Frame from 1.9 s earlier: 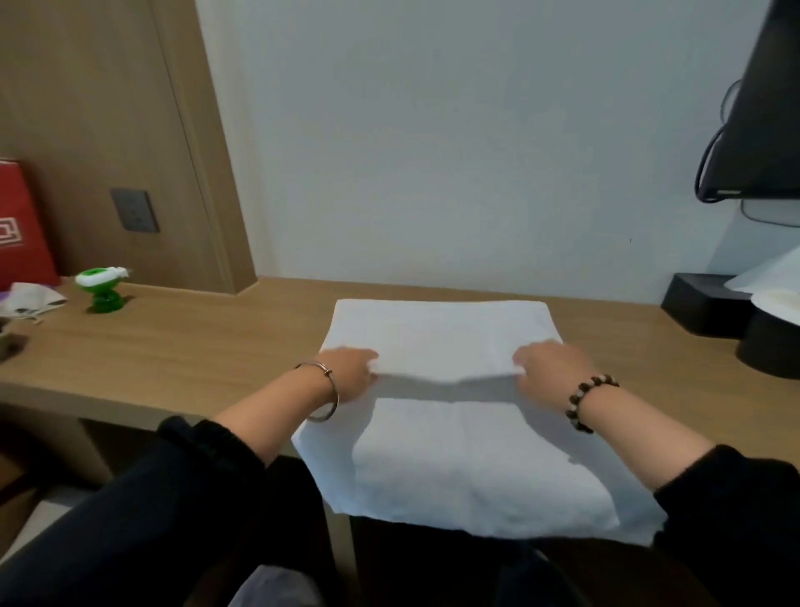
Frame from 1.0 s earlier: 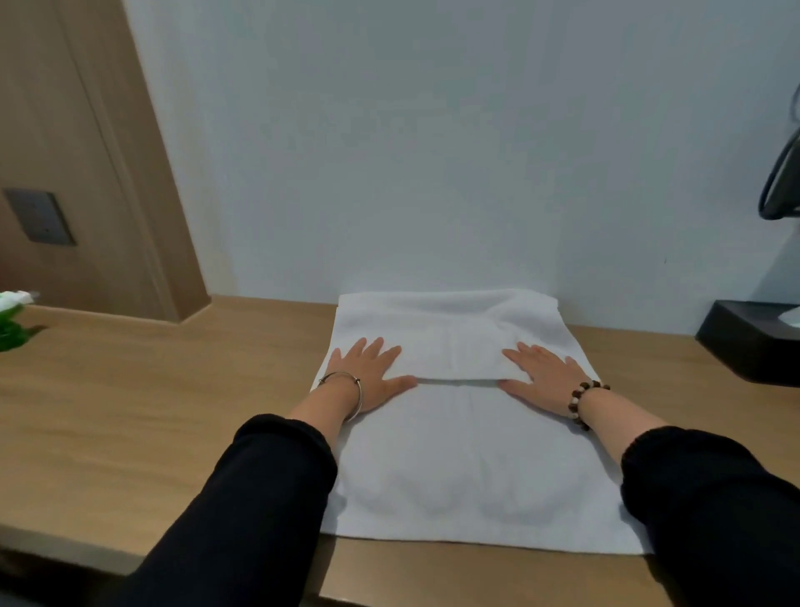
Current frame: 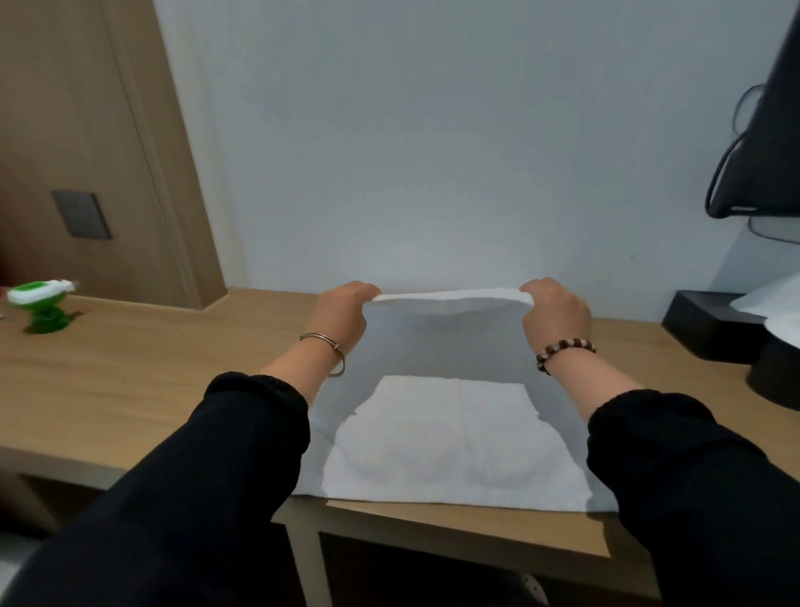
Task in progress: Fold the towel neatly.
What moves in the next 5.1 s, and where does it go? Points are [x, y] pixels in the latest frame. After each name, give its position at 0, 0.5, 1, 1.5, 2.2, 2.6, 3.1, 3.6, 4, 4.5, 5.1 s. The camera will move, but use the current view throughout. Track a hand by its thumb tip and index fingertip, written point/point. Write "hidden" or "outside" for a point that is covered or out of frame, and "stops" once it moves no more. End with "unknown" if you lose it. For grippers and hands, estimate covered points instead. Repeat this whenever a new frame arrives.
white towel: [452, 394] [453, 402] [447, 371] [448, 370] [448, 373] [447, 372] [472, 377] [466, 376] stops
left hand: [345, 308]/[377, 294] [356, 426]/[377, 409] [392, 405]/[393, 377] [354, 380]/[362, 384] [337, 416]/[369, 389] [335, 411]/[336, 374] [359, 439]/[366, 412] [352, 444]/[370, 436] [337, 444]/[369, 434] [333, 441]/[368, 436] [364, 456]/[368, 439]
right hand: [548, 306]/[525, 289] [533, 430]/[520, 381] [489, 412]/[496, 380] [532, 398]/[505, 371] [577, 377]/[541, 347] [530, 429]/[512, 400] [424, 432]/[396, 401] [395, 351]/[402, 389] [398, 426]/[375, 406] [392, 436]/[382, 445] [381, 445]/[366, 434]

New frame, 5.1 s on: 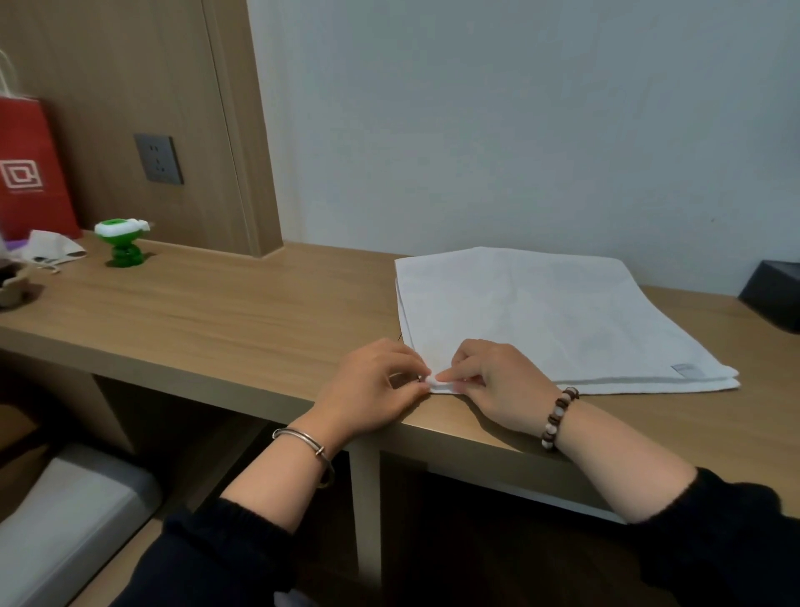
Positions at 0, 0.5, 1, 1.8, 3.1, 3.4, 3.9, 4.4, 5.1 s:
white towel: [535, 317] [537, 317] [536, 320] [532, 321] [510, 319] [513, 319] [508, 317] [508, 318] [490, 316]
left hand: [428, 384]/[431, 370] [440, 384]/[427, 381] [424, 379]/[402, 389] [463, 373]/[442, 386] [468, 370]/[467, 382] [522, 380]/[512, 377] [525, 376]/[516, 384] [525, 372]/[515, 383] [497, 358]/[494, 362]
right hand: [445, 375]/[428, 367] [488, 359]/[486, 370] [519, 380]/[517, 379] [561, 385]/[560, 392] [569, 378]/[558, 389] [567, 377]/[556, 387] [640, 372]/[638, 383] [653, 385]/[636, 387] [527, 421]/[530, 404]

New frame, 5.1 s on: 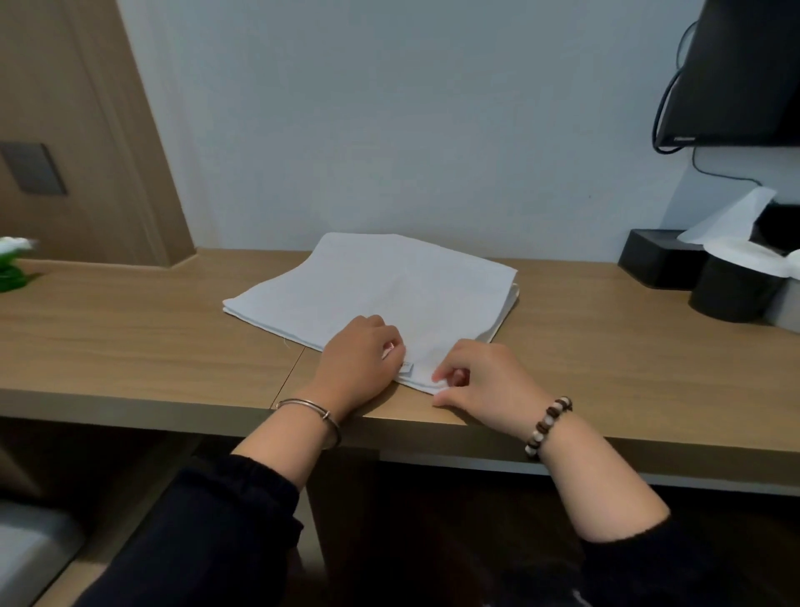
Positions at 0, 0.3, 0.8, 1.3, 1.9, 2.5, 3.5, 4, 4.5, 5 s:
white towel: [390, 300] [389, 301] [389, 302] [356, 307] [366, 305] [370, 308] [360, 333] [344, 330] [345, 337] [351, 338]
left hand: [402, 339]/[402, 344] [406, 335]/[401, 345] [464, 350]/[445, 317] [384, 329]/[367, 347] [394, 350]/[387, 322] [391, 359]/[392, 328] [336, 323]/[321, 329] [395, 308]/[393, 289] [397, 315]/[395, 297] [398, 316]/[394, 298]
right hand: [427, 392]/[431, 377] [437, 389]/[433, 381] [517, 331]/[488, 317] [496, 317]/[497, 320] [521, 304]/[517, 303] [490, 308]/[482, 315] [418, 337]/[389, 343] [498, 295]/[482, 269] [480, 278]/[471, 275] [492, 253]/[484, 260]

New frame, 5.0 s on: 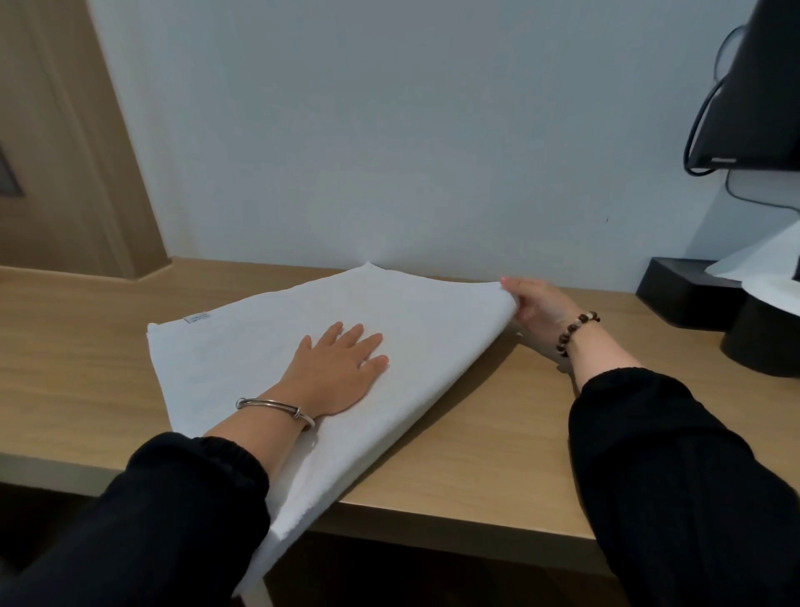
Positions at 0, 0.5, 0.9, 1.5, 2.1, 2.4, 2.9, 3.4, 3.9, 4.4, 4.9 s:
white towel: [328, 375] [329, 378] [334, 377] [345, 374] [365, 372] [376, 362] [391, 356] [447, 371] [456, 367] [458, 376] [460, 377]
left hand: [382, 354]/[380, 330] [382, 354]/[380, 330] [381, 354]/[380, 330] [369, 349]/[355, 319] [327, 390]/[336, 356] [388, 385]/[375, 349] [363, 371]/[356, 360] [328, 390]/[338, 361] [310, 385]/[318, 382] [298, 390]/[320, 377] [312, 394]/[329, 386]
right hand: [496, 282]/[486, 289] [500, 288]/[497, 300] [508, 304]/[506, 314] [431, 364]/[441, 338] [473, 334]/[487, 296] [457, 338]/[465, 323] [489, 376]/[508, 340] [515, 370]/[509, 333] [426, 368]/[421, 347] [331, 453]/[325, 445] [356, 443]/[347, 453]

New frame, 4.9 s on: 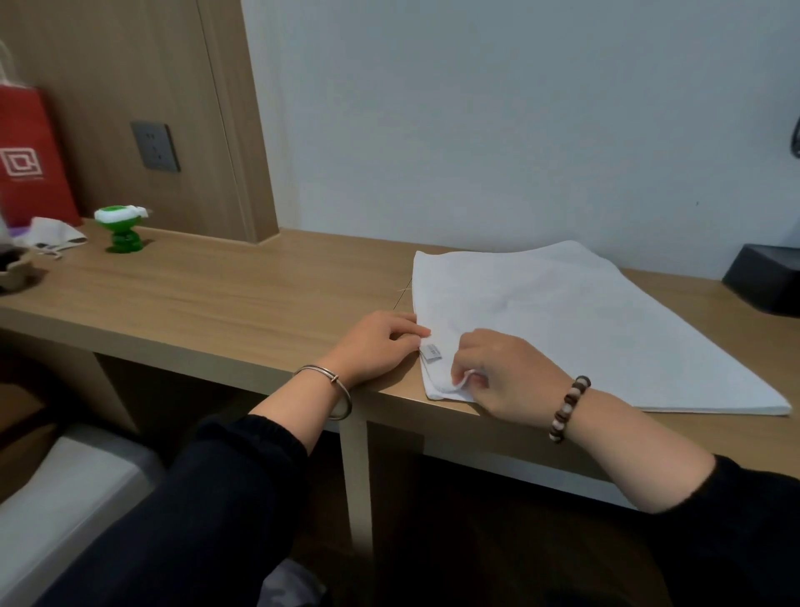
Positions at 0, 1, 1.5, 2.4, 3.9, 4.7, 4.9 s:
white towel: [552, 327] [555, 328] [556, 330] [530, 337] [501, 353] [505, 347] [502, 346]
left hand: [420, 333]/[431, 331] [442, 340]/[437, 337] [454, 341]/[448, 308] [421, 322]/[422, 303] [445, 310]/[429, 285] [447, 268]/[432, 254] [456, 270]/[445, 255]
right hand: [461, 371]/[453, 379] [477, 337]/[480, 315] [520, 347]/[522, 324] [516, 296]/[519, 281] [533, 278]/[543, 268] [544, 279]/[555, 268] [538, 276]/[542, 261]

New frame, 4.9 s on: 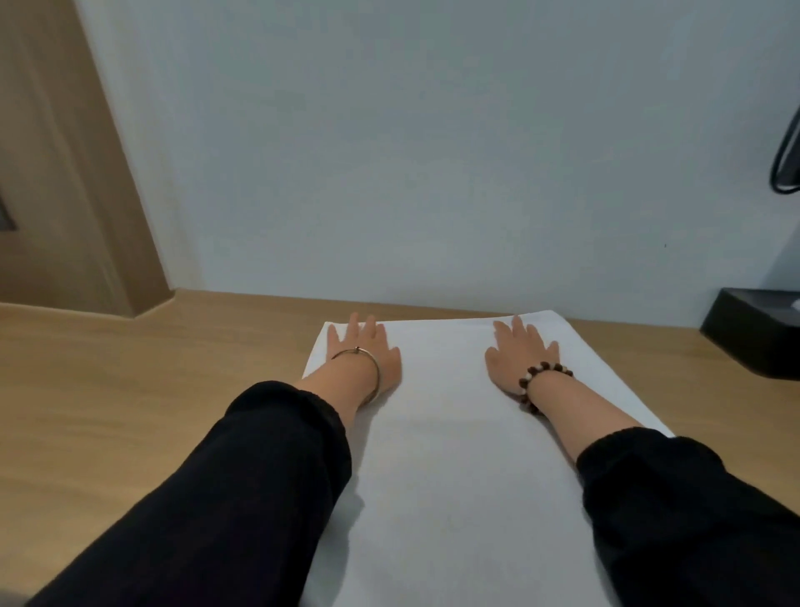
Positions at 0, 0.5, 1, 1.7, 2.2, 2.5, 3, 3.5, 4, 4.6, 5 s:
white towel: [456, 436] [471, 436] [454, 432] [464, 438] [457, 437] [457, 437] [450, 426] [455, 431] [450, 430] [453, 369] [451, 416]
left hand: [390, 343]/[377, 320] [414, 348]/[409, 324] [405, 396]/[404, 364] [404, 480]/[398, 425] [373, 462]/[350, 425] [392, 359]/[389, 325] [379, 329]/[368, 309] [339, 320]/[343, 328] [344, 331]/[334, 323] [319, 241]/[315, 239] [278, 308]/[269, 306]
right hand: [492, 344]/[496, 321] [540, 327]/[557, 313] [455, 396]/[467, 367] [514, 456]/[521, 412] [585, 432]/[586, 383] [522, 350]/[531, 327] [523, 332]/[542, 314] [530, 330]/[545, 327] [534, 331]/[546, 320] [582, 249]/[578, 245] [648, 317]/[648, 319]

